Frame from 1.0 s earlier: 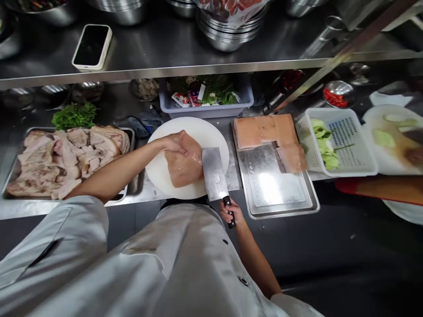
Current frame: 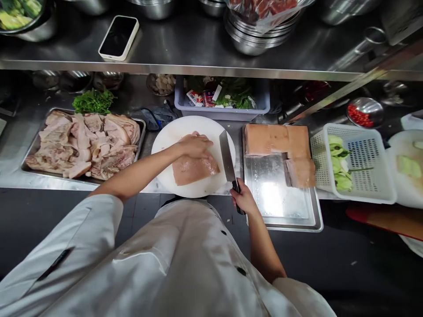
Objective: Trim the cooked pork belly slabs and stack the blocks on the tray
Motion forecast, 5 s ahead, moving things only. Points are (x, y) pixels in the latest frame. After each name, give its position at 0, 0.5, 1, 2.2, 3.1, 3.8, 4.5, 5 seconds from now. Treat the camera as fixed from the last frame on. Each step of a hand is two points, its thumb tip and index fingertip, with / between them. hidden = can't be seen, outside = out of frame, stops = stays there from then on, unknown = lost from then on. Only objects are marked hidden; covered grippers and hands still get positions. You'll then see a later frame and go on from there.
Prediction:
steel cleaver with black handle: (228, 161) (236, 169) (230, 168) (213, 165) (236, 177) (225, 170) (214, 178) (207, 182)
skin-on pork belly slab: (195, 163) (191, 164) (191, 160) (189, 148) (201, 152) (200, 153) (195, 150) (194, 147)
right hand: (230, 191)/(232, 186) (229, 196)/(234, 194) (230, 198)/(231, 192) (221, 200)/(218, 191) (238, 195)/(240, 202) (242, 181)/(245, 184) (221, 202)/(223, 206) (207, 203)/(209, 208)

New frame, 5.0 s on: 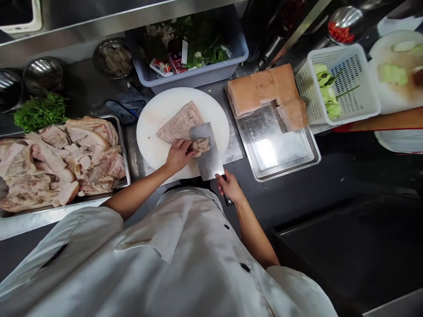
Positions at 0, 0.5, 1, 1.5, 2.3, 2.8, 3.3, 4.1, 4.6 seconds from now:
steel cleaver with black handle: (208, 156) (205, 173) (195, 163) (187, 153) (182, 144) (167, 143) (222, 144) (207, 108) (204, 117)
skin-on pork belly slab: (182, 125) (185, 128) (184, 124) (177, 125) (175, 130) (175, 130) (175, 130) (185, 114) (178, 124)
ragged scrap of lean pork: (200, 145) (196, 144) (190, 143) (179, 153) (151, 146) (120, 139) hidden hidden hidden
left hand: (194, 151)/(193, 144) (190, 147)/(190, 143) (185, 146)/(186, 142) (178, 155)/(181, 146) (152, 154)/(154, 145) (126, 147)/(117, 136) (127, 153)/(119, 137) (178, 128)/(179, 118) (161, 133)/(159, 132)
right hand: (215, 175)/(218, 180) (209, 183)/(214, 187) (200, 176)/(205, 179) (196, 171)/(201, 173) (196, 158)/(201, 160) (184, 156)/(191, 157) (228, 164)/(235, 168) (225, 125)/(227, 122) (217, 136)/(217, 136)

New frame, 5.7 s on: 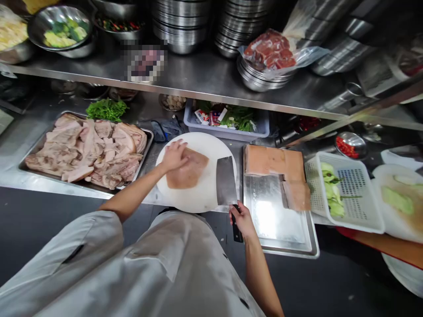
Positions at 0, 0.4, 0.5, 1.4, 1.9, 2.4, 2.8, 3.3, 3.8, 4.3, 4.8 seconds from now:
steel cleaver with black handle: (227, 184) (216, 185) (217, 184) (210, 171) (197, 163) (189, 145) (199, 169) (211, 175) (192, 173) (174, 172) (171, 164)
short curved pork strip: hidden hidden hidden hidden hidden hidden (201, 158) (210, 159) stops
left hand: (188, 157)/(185, 146) (189, 169)/(180, 165) (192, 169)/(183, 166) (194, 169)/(194, 162) (193, 168)/(194, 164) (193, 168)/(195, 164) (193, 170)/(195, 165) (190, 169)/(194, 164) (170, 165)/(172, 160) stops
right hand: (228, 205)/(232, 210) (217, 208)/(220, 211) (217, 205)/(220, 208) (216, 201)/(216, 196) (204, 189)/(204, 185) (197, 169)/(198, 165) (206, 193)/(207, 191) (219, 199)/(221, 195) (198, 204)/(200, 201) (182, 205)/(183, 201) (179, 195)/(180, 190)

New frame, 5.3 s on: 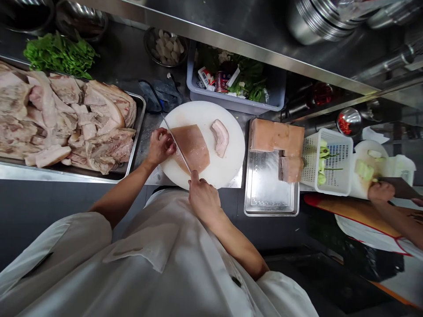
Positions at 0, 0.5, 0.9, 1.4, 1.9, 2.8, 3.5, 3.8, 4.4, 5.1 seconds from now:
steel cleaver with black handle: (178, 148) (173, 134) (166, 124) (155, 110) (188, 162) (179, 144) (247, 156) (244, 157) (245, 156) (248, 157)
short curved pork strip: (221, 138) (221, 138) (221, 138) (221, 138) (221, 138) (221, 138) (221, 138) (221, 138) (222, 145) (162, 137)
long pork strip with skin: hidden hidden hidden hidden (164, 142) (167, 144) (120, 148) (41, 122) (88, 144) (88, 144)
left hand: (173, 145)/(171, 139) (174, 145)/(173, 138) (174, 144)/(174, 136) (174, 144)/(174, 139) (183, 161)/(174, 143) (182, 160)/(169, 142) (119, 143)/(115, 129) (56, 108)/(41, 96) (218, 141)/(225, 141) unknown
right hand: (192, 183)/(192, 177) (189, 174)/(189, 168) (186, 162)/(184, 153) (176, 148)/(176, 142) (202, 194)/(204, 191) (192, 174)/(191, 171) (238, 181)/(239, 181) stops

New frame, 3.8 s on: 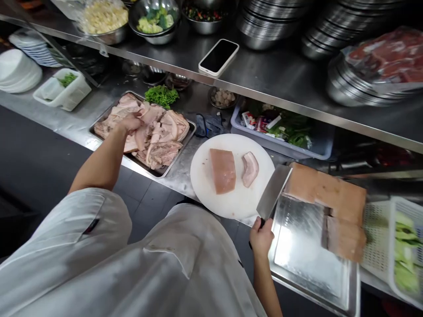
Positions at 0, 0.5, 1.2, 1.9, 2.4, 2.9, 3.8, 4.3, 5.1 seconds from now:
steel cleaver with black handle: (273, 194) (274, 193) (278, 196) (275, 195) (255, 191) (241, 186) (239, 177) (240, 177) (241, 180)
skin-on pork belly slab: (223, 170) (223, 170) (223, 170) (229, 162) (222, 174) stops
short curved pork strip: (251, 168) (251, 175) (201, 152) (151, 131) stops
long pork strip with skin: (143, 126) (158, 143) stops
left hand: (150, 121)/(146, 113) (248, 170)/(255, 173) unknown
right hand: (257, 218)/(259, 220) (259, 217)/(257, 217) (260, 218)/(260, 219) (261, 220)/(260, 219) (254, 223)/(254, 221) (247, 218)/(247, 215) (244, 209)/(245, 207) (244, 209)/(245, 209) (243, 215)/(245, 214)

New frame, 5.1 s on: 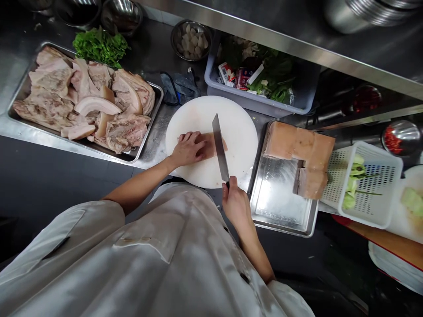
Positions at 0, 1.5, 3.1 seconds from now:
steel cleaver with black handle: (221, 151) (211, 157) (208, 145)
right hand: (225, 186)/(226, 184) (217, 194)/(219, 190) (212, 175)/(213, 171)

